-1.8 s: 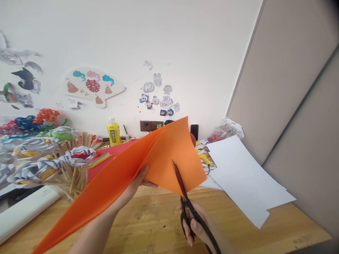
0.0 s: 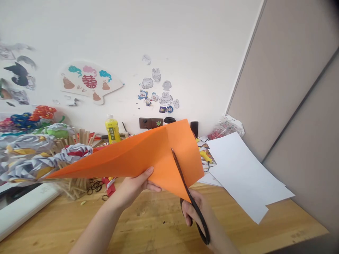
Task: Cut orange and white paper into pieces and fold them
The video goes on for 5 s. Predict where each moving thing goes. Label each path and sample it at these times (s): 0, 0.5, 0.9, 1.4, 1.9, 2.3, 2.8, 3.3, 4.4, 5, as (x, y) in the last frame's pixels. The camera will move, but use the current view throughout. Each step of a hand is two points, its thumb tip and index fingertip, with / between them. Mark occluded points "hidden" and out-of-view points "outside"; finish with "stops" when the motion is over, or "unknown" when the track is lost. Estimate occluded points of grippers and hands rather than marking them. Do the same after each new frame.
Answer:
large orange paper sheet: (140, 157) (143, 157) (150, 160) (156, 162) (158, 163) (160, 166) (164, 167) (153, 159) (145, 162) (162, 169)
black-handled scissors: (189, 194) (188, 193) (190, 189) (192, 185) (193, 185) (195, 182) (196, 179) (191, 178) (169, 220) (169, 220)
orange paper strip: hidden hidden hidden hidden hidden hidden hidden (195, 181) (248, 167) (225, 168)
left hand: (156, 170)/(157, 168) (159, 171)/(160, 168) (164, 175)/(165, 173) (166, 178)/(167, 175) (168, 180)/(169, 176) (170, 181)/(172, 179) (172, 184)/(175, 183) (160, 174)/(164, 168) (161, 168)/(161, 169) (167, 178)/(171, 186)
right hand: (179, 201)/(184, 208) (178, 198)/(180, 200) (180, 192)/(183, 200) (181, 189)/(178, 191) (181, 189)/(180, 192) (184, 183)/(182, 186) (184, 180)/(184, 189) (181, 183)/(180, 182) (234, 164)/(227, 153) (181, 181)/(173, 177)

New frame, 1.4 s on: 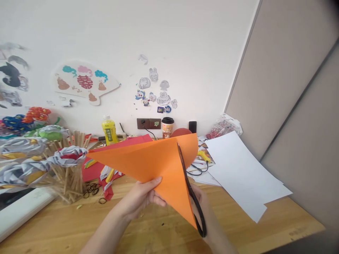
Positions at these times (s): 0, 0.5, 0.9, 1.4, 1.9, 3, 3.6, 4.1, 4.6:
large orange paper sheet: (154, 164) (155, 164) (158, 167) (162, 168) (151, 161) (143, 164) (160, 170) (168, 177) (176, 203)
black-handled scissors: (189, 187) (190, 187) (191, 184) (192, 182) (187, 179) (184, 213) stops
orange paper strip: hidden hidden hidden hidden (194, 181) (246, 166) (224, 168) stops
left hand: (164, 180)/(165, 176) (166, 181)/(167, 177) (168, 183)/(170, 180) (170, 185)/(174, 184) (158, 176)/(162, 169) (160, 169)/(159, 170) (165, 179)/(169, 187) (149, 176)/(154, 166) (154, 192)/(159, 189)
right hand: (179, 191)/(177, 192) (180, 190)/(179, 193) (182, 185)/(180, 187) (183, 181)/(183, 190) (179, 184)/(179, 182) (233, 164)/(226, 152) (179, 182)/(171, 178) (190, 176)/(183, 172) unknown

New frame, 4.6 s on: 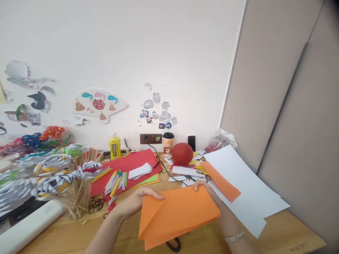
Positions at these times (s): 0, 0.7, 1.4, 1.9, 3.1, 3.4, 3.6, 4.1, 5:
large orange paper sheet: (177, 214) (172, 199) (168, 204) (167, 204) (168, 209) (172, 209) (176, 211) (178, 207) (183, 193)
left hand: (158, 203)/(162, 200) (171, 192)/(173, 186) (165, 181)/(165, 184) (158, 178)/(155, 173) (160, 176)/(154, 188) (167, 182)/(166, 189) (170, 185)/(171, 189) (175, 194)/(170, 200) (177, 204)/(173, 212)

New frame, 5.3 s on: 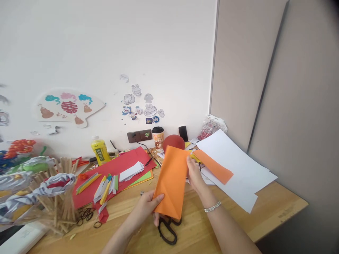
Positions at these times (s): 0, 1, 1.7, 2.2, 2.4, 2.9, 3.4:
large orange paper sheet: (172, 182) (157, 169) (153, 181) (145, 202) (144, 195) (143, 183) (145, 179)
left hand: (165, 192)/(161, 202) (156, 197)/(155, 200) (144, 181)/(148, 184) (125, 174)/(124, 180) (122, 173)/(122, 177) (145, 176)/(138, 171) (141, 179)/(142, 175)
right hand: (185, 159)/(178, 159) (167, 191)/(167, 193) (164, 203)/(170, 204) (164, 221)/(172, 219) (160, 209)/(166, 213) (142, 217)/(145, 195) (157, 190)/(153, 185)

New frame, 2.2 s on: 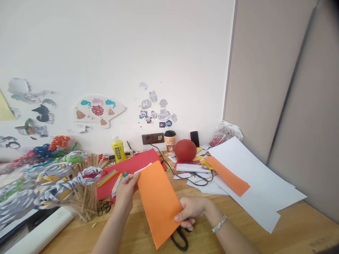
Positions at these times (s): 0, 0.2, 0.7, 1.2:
large orange paper sheet: (159, 202) (157, 194) (157, 183) (159, 179)
left hand: (142, 173)/(140, 178) (139, 171)/(138, 175) (159, 177)/(152, 171) (155, 178)/(156, 175)
right hand: (177, 223)/(184, 222) (172, 211)/(177, 215) (155, 215)/(158, 195) (170, 191)/(166, 186)

